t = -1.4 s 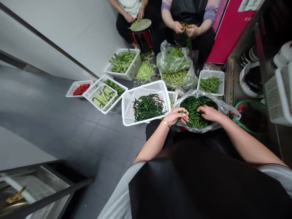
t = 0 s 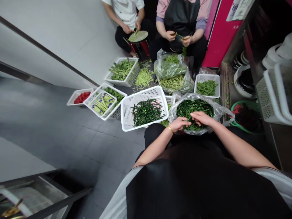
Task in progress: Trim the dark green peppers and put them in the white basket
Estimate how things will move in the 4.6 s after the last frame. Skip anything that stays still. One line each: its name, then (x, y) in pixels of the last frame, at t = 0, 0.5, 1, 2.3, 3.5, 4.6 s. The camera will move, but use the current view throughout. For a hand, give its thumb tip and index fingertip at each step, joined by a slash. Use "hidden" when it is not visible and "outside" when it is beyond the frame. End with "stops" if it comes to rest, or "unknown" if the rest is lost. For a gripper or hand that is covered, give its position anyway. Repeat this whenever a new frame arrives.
bunch of dark green peppers: (187, 123) (183, 131) (179, 117) (171, 123) (172, 119) (177, 121)
left hand: (193, 123)/(187, 124) (188, 123)/(183, 127) (187, 116)/(184, 117) (176, 121)/(176, 123) (179, 114)/(178, 115) (186, 117)/(184, 117)
right hand: (188, 117)/(192, 122) (193, 113)/(194, 112) (194, 110)/(193, 110) (189, 119)/(191, 118) (188, 117)/(189, 118) (191, 112)/(196, 115)

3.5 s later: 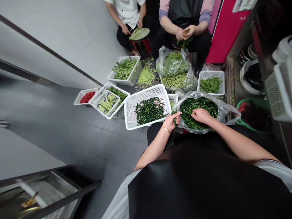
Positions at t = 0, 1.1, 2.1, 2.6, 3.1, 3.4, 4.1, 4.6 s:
bunch of dark green peppers: (175, 118) (181, 120) (180, 125) (181, 124) (181, 122) (181, 121) (182, 120) (176, 112)
left hand: (183, 113)/(182, 114) (190, 116)/(187, 116) (185, 122)/(186, 123) (187, 119)/(186, 122) (187, 119)/(185, 120) (181, 123)/(177, 122) (181, 122)/(181, 122) (182, 113)/(181, 114)
right hand: (191, 115)/(193, 117) (194, 111)/(200, 114) (183, 119)/(183, 120) (189, 122)/(187, 122) unknown

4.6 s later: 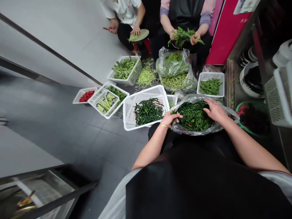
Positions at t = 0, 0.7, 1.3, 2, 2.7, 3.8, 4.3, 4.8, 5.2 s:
bunch of dark green peppers: (174, 114) (187, 125) (187, 136) (181, 120) (179, 128) (186, 123) (178, 121) (184, 120) (179, 124)
left hand: (181, 115)/(179, 116) (191, 119)/(188, 122) (188, 142)/(186, 141) (189, 124)/(186, 122) (182, 122)/(185, 121) (190, 118)/(188, 117) (184, 116)/(183, 116) (191, 122)/(189, 120) (186, 121)/(184, 120)
right hand: (204, 110)/(204, 103) (190, 124)/(193, 126) (189, 130)/(197, 138) (194, 118)/(196, 120) (198, 116)/(198, 113) (195, 119)/(194, 119) (194, 118)/(192, 116) (189, 117)/(190, 120) (187, 110)/(187, 110)

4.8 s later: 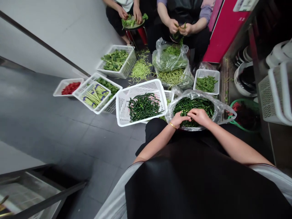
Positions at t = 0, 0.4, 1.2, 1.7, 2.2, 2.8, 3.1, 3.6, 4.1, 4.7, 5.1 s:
bunch of dark green peppers: (183, 116) (178, 119) (177, 120) (177, 119) (186, 126) (180, 117) (181, 119) (180, 115) (138, 104) hidden hidden
bunch of dark green peppers: hidden hidden hidden hidden hidden hidden hidden hidden hidden (193, 129) (178, 117)
left hand: (191, 118)/(188, 115) (185, 117)/(183, 116) (184, 116)/(181, 114) (183, 116)/(181, 114) (191, 125)/(190, 123) (186, 115)/(184, 113) (187, 117)/(187, 114) (188, 117)/(185, 113) (137, 94)/(133, 95) (195, 134)/(194, 134) (183, 112)/(183, 115)
right hand: (189, 112)/(189, 116) (186, 106)/(185, 105) (188, 107)/(188, 107) (186, 108)/(186, 108) (192, 129)/(195, 132) (198, 113)/(196, 111) (200, 110)/(200, 110) (193, 115)/(195, 115) (193, 103)/(194, 103) (194, 122)/(194, 124) (196, 108)/(196, 107)

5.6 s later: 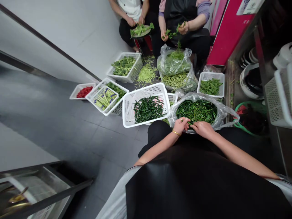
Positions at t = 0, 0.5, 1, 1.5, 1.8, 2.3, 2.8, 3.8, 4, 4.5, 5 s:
bunch of dark green peppers: (188, 123) (179, 124) (187, 123) (180, 124) (179, 119) (186, 123) (179, 122) (174, 116) (177, 118) (180, 122) (184, 120)
left hand: (190, 118)/(189, 122) (181, 117)/(181, 119) (193, 123)/(190, 124) (186, 119)/(182, 120) (186, 117)/(182, 119) (186, 117)/(186, 120) (181, 113)/(180, 118) (177, 109)/(178, 110) (184, 115)/(184, 116) (185, 115)/(186, 119) (192, 119)/(189, 123)
right hand: (190, 125)/(193, 128) (189, 115)/(189, 114) (189, 117)/(191, 122) (194, 110)/(191, 108) (188, 116)/(188, 114) (188, 123)/(193, 128) (187, 114)/(188, 110) (207, 109)/(204, 107) (194, 106)/(198, 107) (195, 112)/(196, 111) (190, 113)/(191, 115)

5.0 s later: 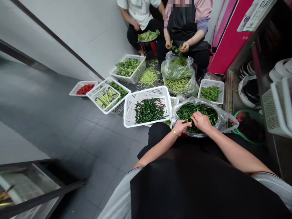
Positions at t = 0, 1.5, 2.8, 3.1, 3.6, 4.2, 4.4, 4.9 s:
bunch of dark green peppers: (186, 123) (181, 128) (185, 130) (182, 128) (185, 128) (183, 128) (182, 129) (188, 126)
left hand: (194, 123)/(190, 126) (186, 122)/(182, 125) (192, 126)/(188, 127) (189, 127)/(186, 127) (192, 127)/(190, 126) (191, 128)/(189, 124) (189, 127)/(186, 125) (195, 127)/(192, 124)
right hand: (192, 117)/(192, 119) (187, 112)/(187, 113) (187, 117)/(188, 116) (180, 115)/(181, 117) (191, 119)/(193, 123) (197, 117)/(201, 115) (202, 118)/(204, 119) (195, 121)/(195, 130)

